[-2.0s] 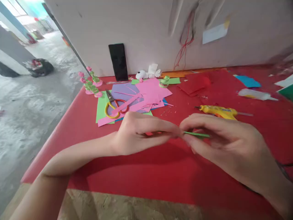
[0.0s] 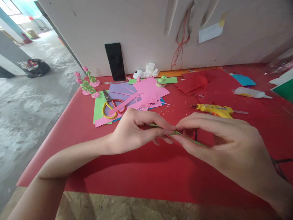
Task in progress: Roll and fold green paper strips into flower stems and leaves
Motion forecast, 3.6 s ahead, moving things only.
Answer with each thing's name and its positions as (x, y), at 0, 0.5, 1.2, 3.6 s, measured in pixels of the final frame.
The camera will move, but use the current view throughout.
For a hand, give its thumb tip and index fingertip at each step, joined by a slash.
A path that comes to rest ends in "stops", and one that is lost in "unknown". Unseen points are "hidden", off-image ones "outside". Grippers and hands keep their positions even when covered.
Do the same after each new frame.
green paper strip: (178, 133) (194, 135) (190, 134) (183, 123)
left hand: (171, 131)/(174, 137) (170, 132)/(181, 135) (169, 134)/(179, 136) unknown
right hand: (176, 130)/(176, 135) (185, 125)/(187, 133) (186, 128)/(179, 136) (180, 119)/(178, 122)

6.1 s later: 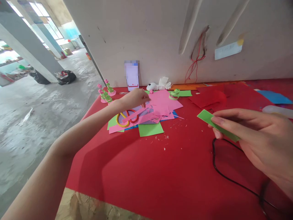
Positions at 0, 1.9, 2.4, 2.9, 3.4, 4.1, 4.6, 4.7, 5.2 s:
green paper strip: hidden hidden hidden (210, 129) (188, 140) (181, 150) (179, 146) stops
left hand: (148, 100)/(148, 102) (130, 64)/(126, 67) unknown

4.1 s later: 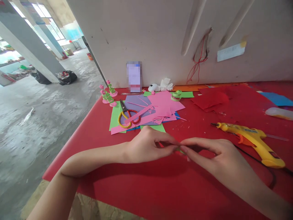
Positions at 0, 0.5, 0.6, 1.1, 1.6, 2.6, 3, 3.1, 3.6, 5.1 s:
green paper strip: (185, 152) (184, 148) (185, 149) (186, 149) (198, 161) (193, 161) (193, 161) (196, 161) (199, 160) (205, 155)
left hand: (175, 146)/(180, 150) (179, 150)/(181, 142) (180, 151)/(182, 142) (178, 144)/(182, 142) (181, 148)/(183, 148) (181, 148)/(182, 148) (180, 147)/(181, 147) (180, 146)/(181, 147) (185, 152)/(184, 153) (184, 145)/(184, 146)
right hand: (182, 146)/(178, 149) (182, 145)/(179, 147) (181, 144)/(179, 146) (181, 142)/(179, 146) (180, 146)/(172, 144) (180, 150)/(173, 157) (181, 149)/(180, 164) (181, 150)/(175, 155) (187, 150)/(186, 158) (202, 148)/(204, 153)

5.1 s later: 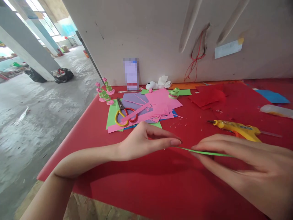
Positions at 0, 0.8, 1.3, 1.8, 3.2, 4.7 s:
green paper strip: (201, 152) (197, 155) (198, 158) (200, 160) (187, 147) (186, 146)
left hand: (180, 143)/(181, 144) (183, 155)/(185, 154) (183, 159)/(190, 151) (180, 158)/(188, 160) (179, 149)/(183, 147) (178, 149)/(188, 145)
right hand: (198, 146)/(200, 151) (193, 146)/(194, 157) (194, 147)/(190, 150) (191, 150)/(190, 156) (189, 146)/(193, 153) (188, 144)/(189, 149)

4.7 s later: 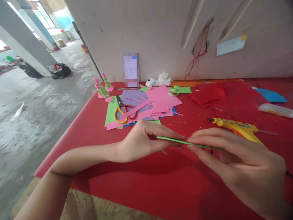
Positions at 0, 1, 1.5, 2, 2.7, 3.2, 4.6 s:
left hand: (179, 145)/(189, 141) (178, 145)/(188, 141) (181, 147)/(186, 147) (183, 142)/(191, 142) (181, 147)/(188, 140) (181, 145)/(187, 136) (180, 145)/(185, 150)
right hand: (189, 141)/(191, 145) (193, 141)/(192, 144) (190, 143)/(190, 150) (195, 139)/(195, 144) (193, 140)/(195, 145) (195, 137)/(198, 141) (185, 144)/(188, 138)

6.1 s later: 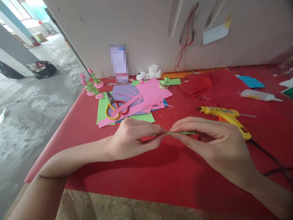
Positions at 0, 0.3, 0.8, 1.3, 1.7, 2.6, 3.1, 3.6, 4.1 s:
green paper strip: (170, 133) (170, 133) (166, 131) (165, 131) (162, 128) (165, 131) (163, 135) (163, 134) (157, 127)
left hand: (164, 135)/(164, 134) (166, 134)/(166, 133) (163, 133)/(163, 133) (162, 131)/(163, 132) (160, 128)/(161, 128) (165, 132)/(167, 135) (164, 136)/(165, 138) (165, 135)/(164, 136) (160, 127)/(160, 129)
right hand: (171, 131)/(172, 136) (171, 130)/(170, 134) (170, 130)/(169, 133) (172, 131)/(172, 135) (178, 126)/(178, 130) (175, 127)/(175, 134) (170, 133)/(170, 138) (174, 129)/(172, 136) (185, 119)/(184, 123)

